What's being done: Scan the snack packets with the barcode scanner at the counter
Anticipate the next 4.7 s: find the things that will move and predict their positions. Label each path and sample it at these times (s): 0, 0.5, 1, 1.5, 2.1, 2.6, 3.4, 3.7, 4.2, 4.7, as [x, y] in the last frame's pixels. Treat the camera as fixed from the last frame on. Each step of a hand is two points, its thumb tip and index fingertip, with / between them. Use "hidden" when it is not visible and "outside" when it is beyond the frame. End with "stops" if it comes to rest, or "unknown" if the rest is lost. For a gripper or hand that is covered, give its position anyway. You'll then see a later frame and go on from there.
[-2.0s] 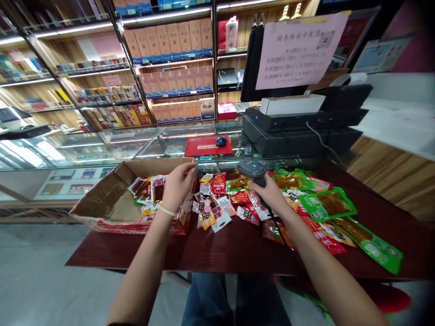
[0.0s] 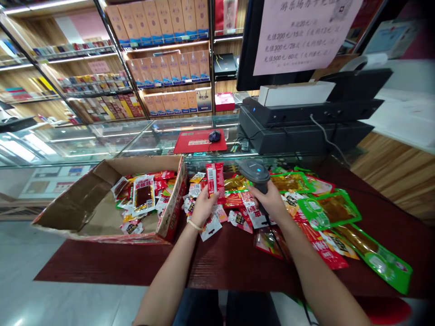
handheld barcode scanner: [255, 174] [248, 181] [250, 182] [260, 173] [224, 173] [232, 174] [293, 168] [290, 167] [285, 170] [277, 171]
long red snack packet: [215, 180] [216, 180] [218, 181] [213, 161] [131, 189] stops
green snack packet with yellow contents: [235, 184] [235, 184] [235, 184] [235, 184] [235, 184] [235, 184] [235, 184] [240, 184] [236, 173] [215, 184]
left hand: [221, 192]/[218, 185] [212, 189]/[211, 186] [213, 189]/[212, 187] [198, 181]/[198, 171] [115, 187]/[118, 179] [135, 187]/[138, 179] [241, 191]/[243, 181] [242, 196]/[239, 178] [235, 182]/[230, 178] [213, 184]/[213, 181]
right hand: [247, 186]/[255, 186] [246, 196]/[248, 180] [246, 195]/[250, 187] [248, 188]/[257, 193] [215, 188]/[225, 187] [224, 188]/[233, 189] [283, 179]/[291, 181] [281, 180]/[288, 181] [276, 181]/[283, 182] [267, 184]/[274, 183]

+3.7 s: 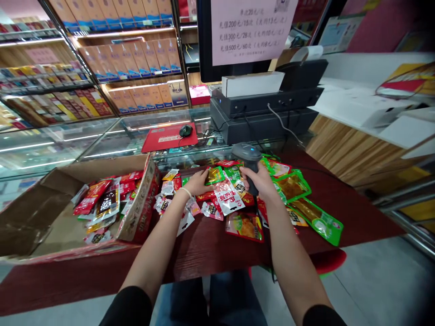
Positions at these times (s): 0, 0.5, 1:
handheld barcode scanner: [247, 155] [244, 158] [237, 160]
green snack packet with yellow contents: [212, 177] [205, 166] [186, 179]
left hand: [214, 187]/[211, 171] [204, 175]/[199, 171] [181, 179]/[182, 176]
right hand: [240, 167]/[248, 168] [236, 169]/[244, 169] [229, 173]/[237, 171]

